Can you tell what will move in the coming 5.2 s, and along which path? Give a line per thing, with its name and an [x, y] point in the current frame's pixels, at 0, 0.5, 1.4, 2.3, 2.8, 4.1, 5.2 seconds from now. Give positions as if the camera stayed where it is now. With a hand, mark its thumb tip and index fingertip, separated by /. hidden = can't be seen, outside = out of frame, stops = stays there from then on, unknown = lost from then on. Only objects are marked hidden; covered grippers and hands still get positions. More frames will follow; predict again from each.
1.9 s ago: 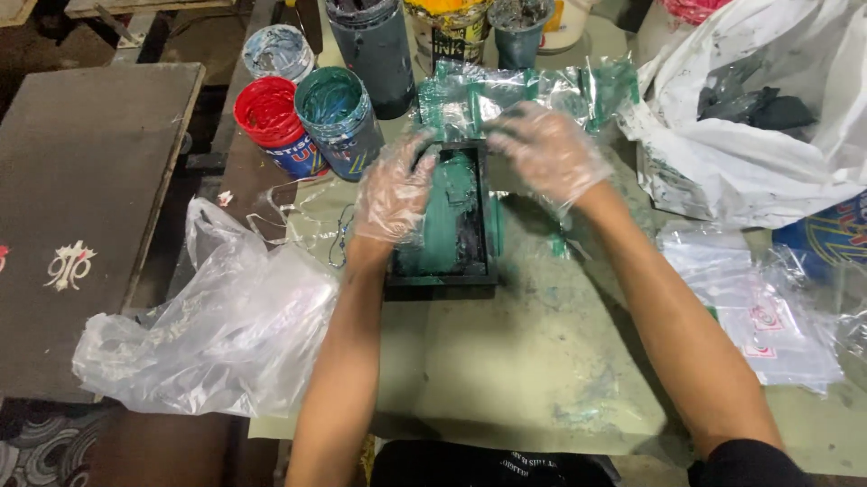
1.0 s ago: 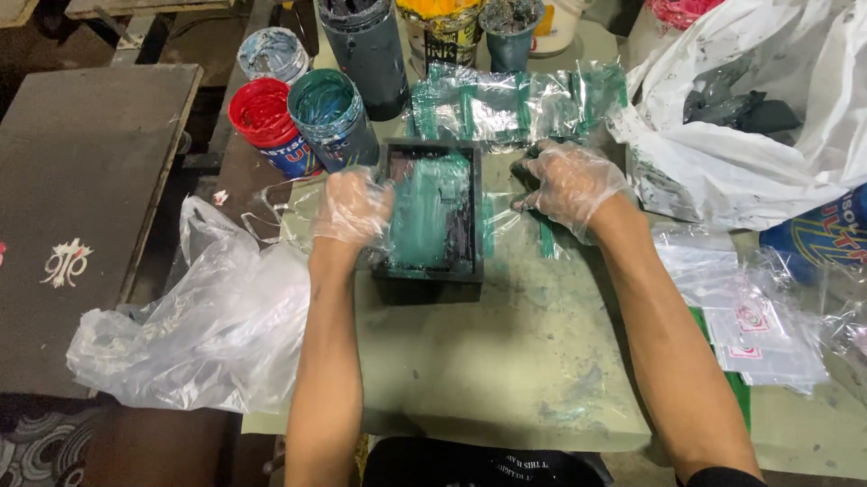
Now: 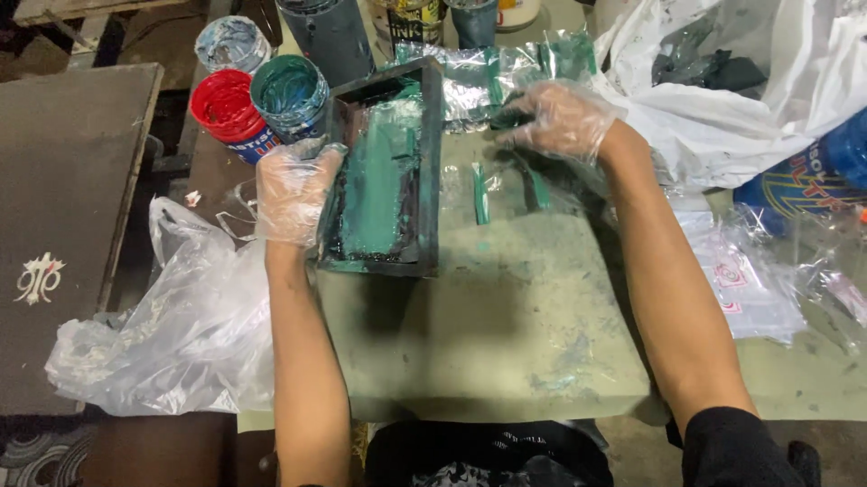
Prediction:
small black screen-printing frame with green ink: [381, 173] [354, 168] [374, 176] [371, 168] [356, 158] [425, 171] [431, 170]
clear plastic strip with green stripes: [482, 193] [482, 193] [488, 194] [498, 182] stops
small ink-covered squeegee: [412, 142] hidden hidden hidden hidden [435, 141] hidden
left hand: [335, 151]/[339, 157] [311, 147]/[311, 158] [338, 151]/[329, 151] [323, 148]/[324, 162] [309, 142]/[309, 144] [374, 152]/[356, 144] [378, 154]/[362, 139]
right hand: [506, 139]/[504, 110] [518, 107]/[506, 96] [553, 169]/[544, 156] [578, 141]/[602, 142] [456, 148]/[471, 154] [471, 162]/[430, 142] [499, 67]/[480, 85]

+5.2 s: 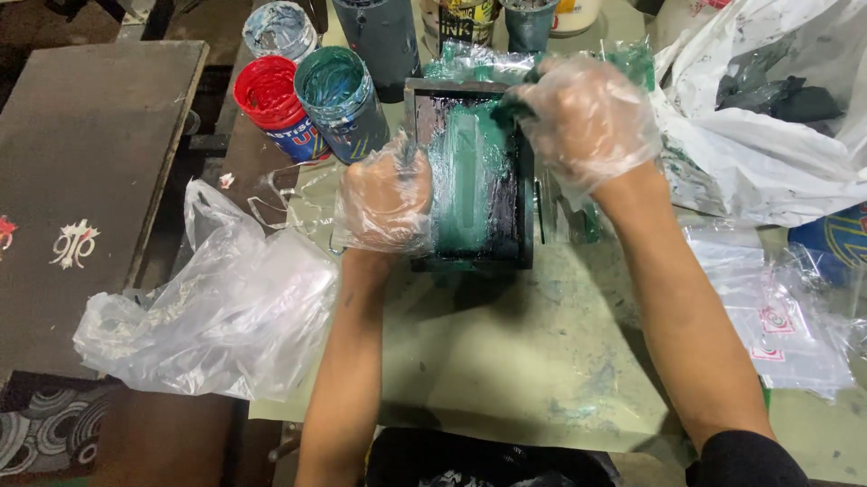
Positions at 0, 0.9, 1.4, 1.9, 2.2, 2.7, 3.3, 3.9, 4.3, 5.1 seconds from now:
small black screen-printing frame with green ink: [469, 176] [550, 127] [501, 159] [453, 205] stops
small ink-covered squeegee: hidden hidden hidden hidden hidden hidden hidden hidden [453, 158] [452, 218]
left hand: [416, 154]/[401, 137] [467, 80]/[477, 83] [419, 145]/[417, 167] [404, 182]/[383, 204] [402, 184]/[390, 191] stops
right hand: [559, 78]/[538, 96] [665, 8]/[692, 7] [559, 49]/[560, 34] [482, 133]/[507, 140] [473, 130]/[477, 121] [479, 131]/[481, 120] [483, 138]/[479, 130] [495, 102]/[501, 119] [460, 160]/[471, 162] [474, 226]/[479, 227]

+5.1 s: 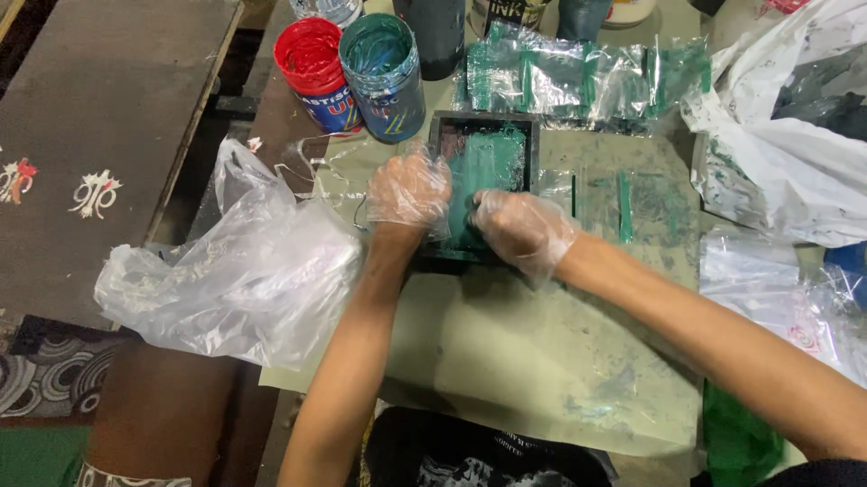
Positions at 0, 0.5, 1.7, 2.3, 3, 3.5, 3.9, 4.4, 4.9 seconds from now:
small ink-covered squeegee: [477, 206] [474, 144] [477, 190] [469, 138] [476, 210] [473, 143] [472, 188] [477, 204] hidden
right hand: [499, 216]/[504, 217] [477, 148]/[482, 148] [489, 143]/[494, 152] [478, 139]/[485, 146] [476, 220]/[483, 222] [485, 140]/[487, 144] [487, 203]/[488, 205] [481, 216]/[480, 209] [602, 127]/[594, 126]

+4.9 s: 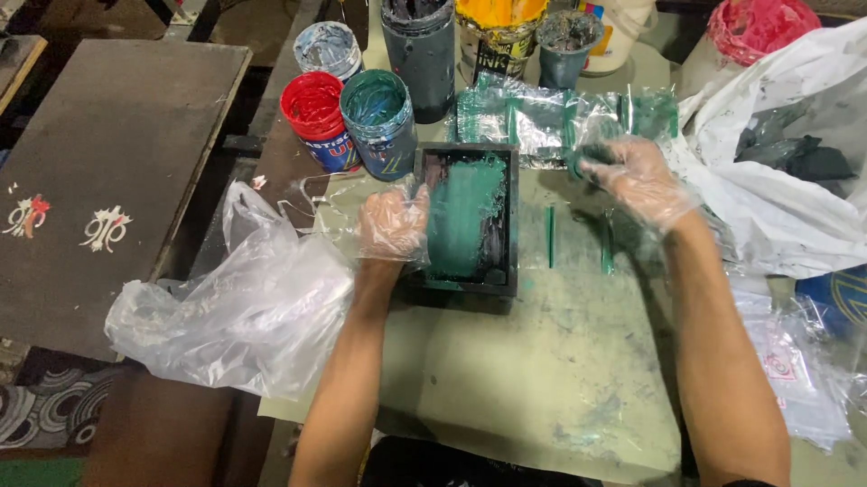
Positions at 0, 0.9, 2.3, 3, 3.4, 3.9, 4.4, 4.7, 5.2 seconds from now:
small black screen-printing frame with green ink: [465, 219] [467, 220] [541, 295] [547, 320] stops
clear plastic strip with green stripes: [553, 237] [552, 239] hidden [552, 226] [552, 226] [552, 228] [551, 228] [562, 182] [578, 113]
left hand: [422, 190]/[408, 205] [417, 187]/[410, 182] [538, 234]/[519, 231] [539, 246]/[523, 248] [501, 200]/[499, 184] [503, 210]/[496, 205] [535, 206]/[543, 192] [541, 144]/[557, 122] [497, 79]/[516, 76]
right hand: [578, 167]/[571, 166] [595, 221]/[583, 214] [621, 240]/[601, 225] [551, 302]/[547, 302] [617, 211]/[609, 205] [593, 222]/[597, 215] [568, 227]/[559, 194] [601, 195]/[588, 177] [647, 96]/[626, 72]

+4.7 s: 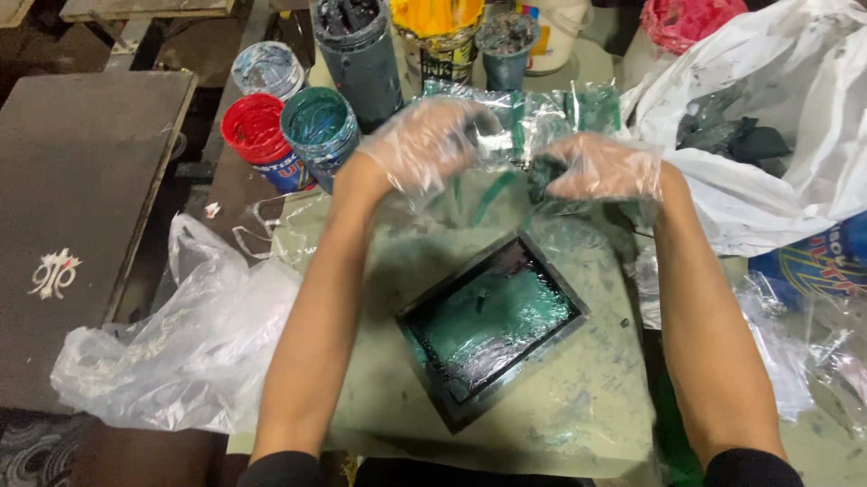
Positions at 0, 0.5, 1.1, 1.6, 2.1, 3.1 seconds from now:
clear plastic strip with green stripes: [504, 189] [516, 119] [510, 121] [484, 119] stops
left hand: [480, 153]/[494, 130] [439, 90]/[456, 86] [439, 92]/[448, 88] [480, 71]/[476, 87] [546, 143]/[560, 127] [659, 251]/[635, 232]
right hand: [551, 196]/[538, 179] [584, 95]/[562, 73] [587, 81]/[581, 71] [586, 31]/[579, 37] [589, 38]/[577, 1] [801, 185]/[770, 225]

